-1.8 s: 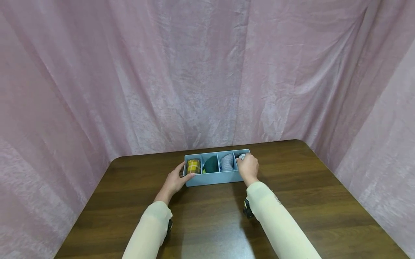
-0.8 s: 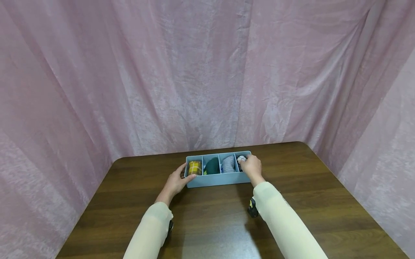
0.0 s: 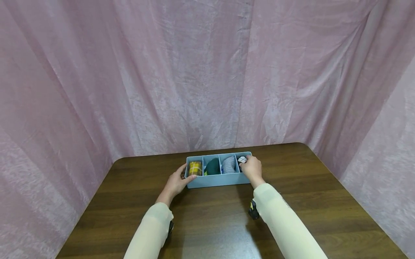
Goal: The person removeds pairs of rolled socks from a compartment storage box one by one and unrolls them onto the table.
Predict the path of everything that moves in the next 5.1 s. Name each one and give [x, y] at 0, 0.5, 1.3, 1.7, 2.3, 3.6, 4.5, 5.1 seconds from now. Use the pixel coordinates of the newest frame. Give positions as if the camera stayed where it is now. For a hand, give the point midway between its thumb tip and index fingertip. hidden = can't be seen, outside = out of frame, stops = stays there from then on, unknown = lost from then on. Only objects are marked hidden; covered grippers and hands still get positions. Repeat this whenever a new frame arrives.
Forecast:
black and white argyle socks: [243, 161] [242, 161] [241, 161] [240, 161] [240, 160] [242, 158] [243, 154] [242, 153]
right hand: [240, 162] [241, 166] [242, 166] [241, 166] [240, 165] [242, 157] [244, 151] [247, 150]

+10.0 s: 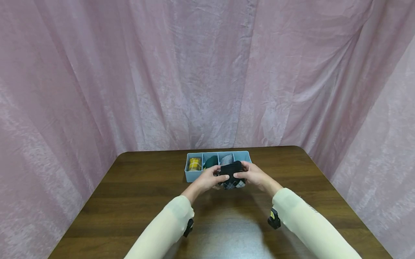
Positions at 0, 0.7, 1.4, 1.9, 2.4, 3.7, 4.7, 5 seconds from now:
black and white argyle socks: [232, 175] [234, 178] [254, 187] [271, 196] [276, 202] [278, 214] stops
left hand: [225, 172] [229, 179] [246, 187] [262, 196] [266, 202] [267, 204] [267, 213] [271, 217]
right hand: [232, 171] [235, 176] [255, 185] [272, 194] [276, 197] [275, 198] [276, 196] [276, 195]

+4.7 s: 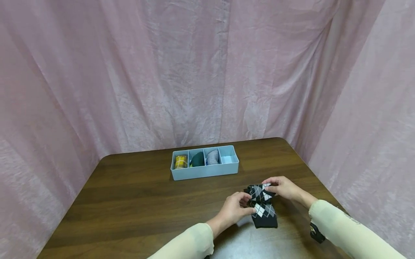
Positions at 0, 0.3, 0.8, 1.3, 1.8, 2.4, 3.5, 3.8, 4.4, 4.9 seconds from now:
black and white argyle socks: [262, 204] [262, 204] [262, 203] [261, 203] [260, 201] [260, 201] [260, 197] stops
left hand: [252, 204] [255, 207] [256, 211] stops
right hand: [260, 187] [260, 186] [260, 185] [257, 190] [256, 183] [255, 182] [252, 175] [253, 173] [250, 173] [249, 171]

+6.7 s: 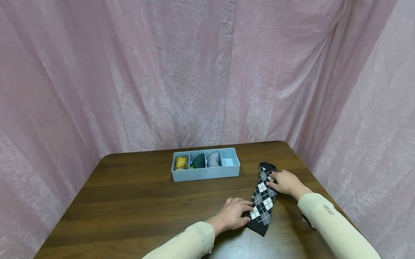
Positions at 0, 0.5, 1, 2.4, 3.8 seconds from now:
left hand: [249, 214] [244, 209] [250, 208] [239, 202] [240, 197]
right hand: [266, 179] [272, 184] [271, 178] [283, 190] [290, 196]

